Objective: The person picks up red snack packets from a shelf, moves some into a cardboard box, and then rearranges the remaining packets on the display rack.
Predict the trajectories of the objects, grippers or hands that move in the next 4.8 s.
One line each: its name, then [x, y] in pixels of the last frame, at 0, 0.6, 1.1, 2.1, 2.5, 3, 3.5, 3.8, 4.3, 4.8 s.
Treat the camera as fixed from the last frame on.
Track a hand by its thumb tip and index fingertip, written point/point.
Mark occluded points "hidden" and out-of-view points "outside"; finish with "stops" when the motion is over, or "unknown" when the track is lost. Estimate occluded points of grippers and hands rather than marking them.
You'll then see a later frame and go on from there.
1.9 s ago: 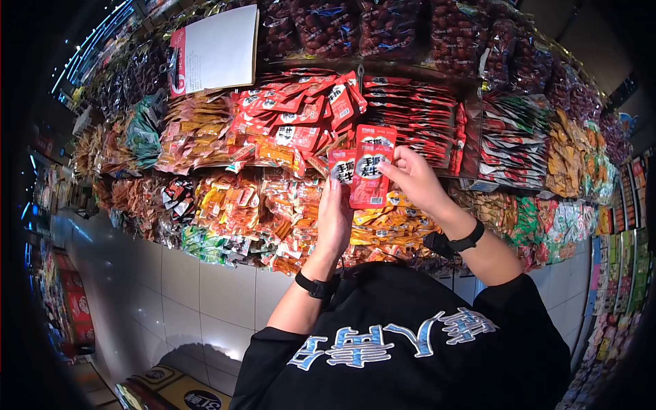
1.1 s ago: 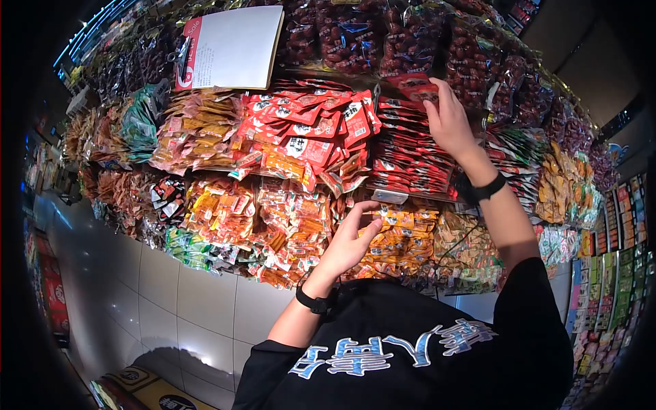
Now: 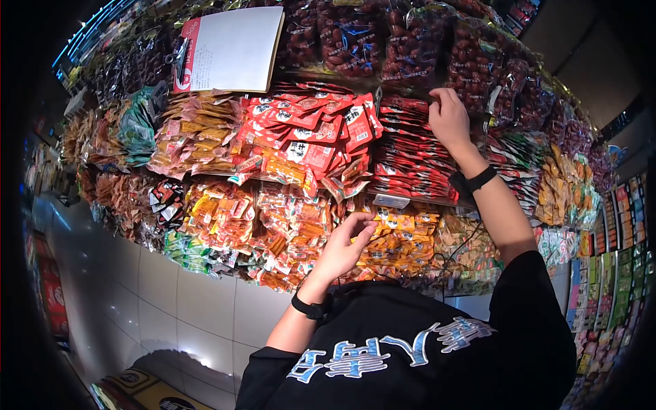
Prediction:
bunch of red snack packets: hidden hidden [304, 116] [279, 104] [290, 105] [264, 206] [356, 229] [405, 232] [420, 210] [425, 196]
left hand: [371, 229]/[372, 219] [372, 234]/[373, 224] [350, 257]/[353, 246] [247, 260]/[254, 252] [253, 253]/[261, 244] [252, 215]/[271, 195] [320, 219]/[328, 212] [385, 233]/[391, 228] [404, 212]/[402, 197] [413, 200]/[408, 180]
right hand: [434, 103]/[435, 93] [414, 114]/[416, 97] [326, 138]/[329, 104] [304, 102]/[293, 94] [322, 106]/[309, 88] [282, 218]/[280, 195] [378, 243]/[381, 222] [412, 242]/[416, 220] [419, 216]/[425, 193] [422, 203]/[424, 182]

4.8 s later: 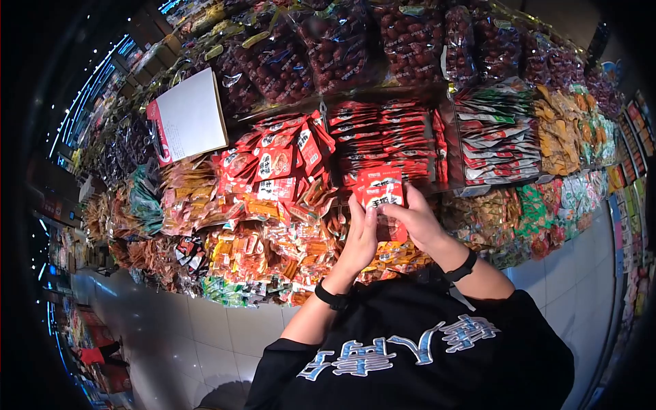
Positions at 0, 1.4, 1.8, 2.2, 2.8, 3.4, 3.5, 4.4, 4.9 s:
handful of red snack packets: hidden [236, 163] [236, 163] [236, 163] [236, 163] [236, 163] [236, 163] [233, 163] [221, 195]
left hand: [370, 207]/[366, 186] [386, 200]/[368, 174] [386, 200]/[370, 173] [388, 199]/[371, 173] [387, 199]/[371, 174] [384, 206]/[368, 178] [379, 226]/[370, 199] [267, 283]/[270, 268] [246, 267]/[246, 239]
right hand: [381, 207]/[382, 183] [364, 120]/[365, 86] [335, 138]/[332, 114] [378, 123]/[387, 94] [410, 105]/[429, 90] [370, 123]/[379, 91] [341, 130]/[347, 98] [241, 168]/[232, 154] [226, 208]/[225, 191]

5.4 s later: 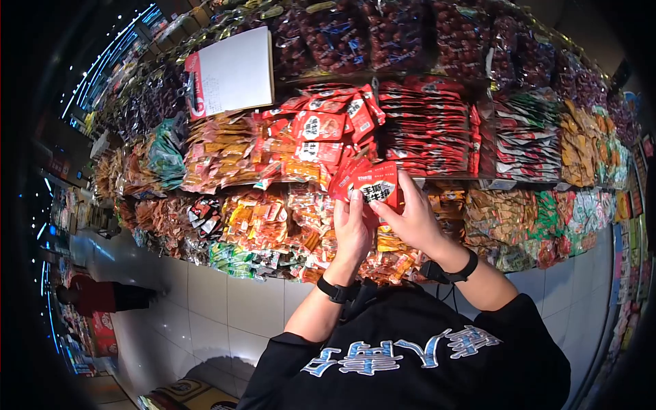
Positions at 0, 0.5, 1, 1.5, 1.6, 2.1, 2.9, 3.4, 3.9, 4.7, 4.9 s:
handful of red snack packets: [362, 188] [382, 175] [373, 176] [367, 178] [368, 179] [368, 172] [383, 181] [378, 182] [376, 184] [370, 187] [367, 187]
red snack packet: [378, 189] [432, 113] [396, 82] hidden hidden hidden hidden hidden hidden hidden hidden
left hand: [354, 191]/[359, 183] [373, 175]/[381, 171] [364, 174]/[372, 167] [360, 178]/[365, 168] [361, 177]/[366, 166] [358, 171]/[362, 161] [384, 186]/[387, 176] [379, 185]/[382, 176] [376, 188]/[380, 179] [369, 191]/[372, 181] [366, 190]/[370, 179]
right hand: [377, 202]/[385, 175] [433, 120]/[435, 102] [407, 88]/[398, 78] [391, 101]/[389, 72] [390, 110]/[389, 79] [382, 138]/[384, 119] [453, 94]/[447, 85] [449, 90]/[441, 81] [444, 90]/[438, 84] [395, 100]/[388, 96] [398, 98]/[392, 94]

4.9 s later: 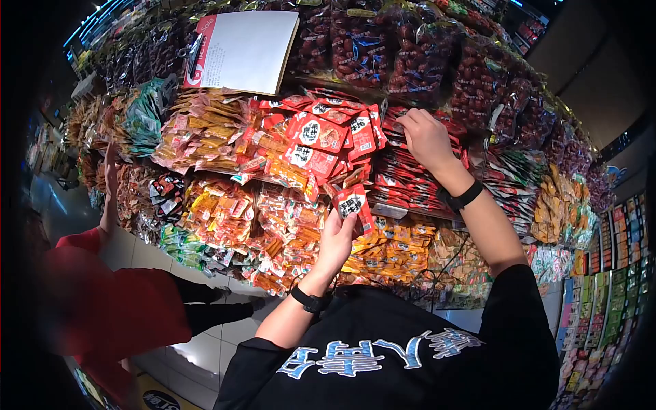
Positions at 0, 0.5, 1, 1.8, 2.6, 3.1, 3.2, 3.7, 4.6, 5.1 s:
left hand: [354, 211]/[359, 200] [353, 215]/[358, 204] [345, 217]/[350, 203] [336, 210]/[346, 198] [397, 231]/[398, 206] [388, 234]/[393, 203] stops
right hand: [408, 128]/[403, 123] [405, 139]/[398, 133] [410, 140]/[409, 139] [395, 154]/[396, 152] [445, 217]/[443, 211] [427, 214]/[425, 208] [425, 216]/[425, 208] [419, 213]/[422, 212] [412, 209]/[416, 209] [424, 210]/[427, 211]

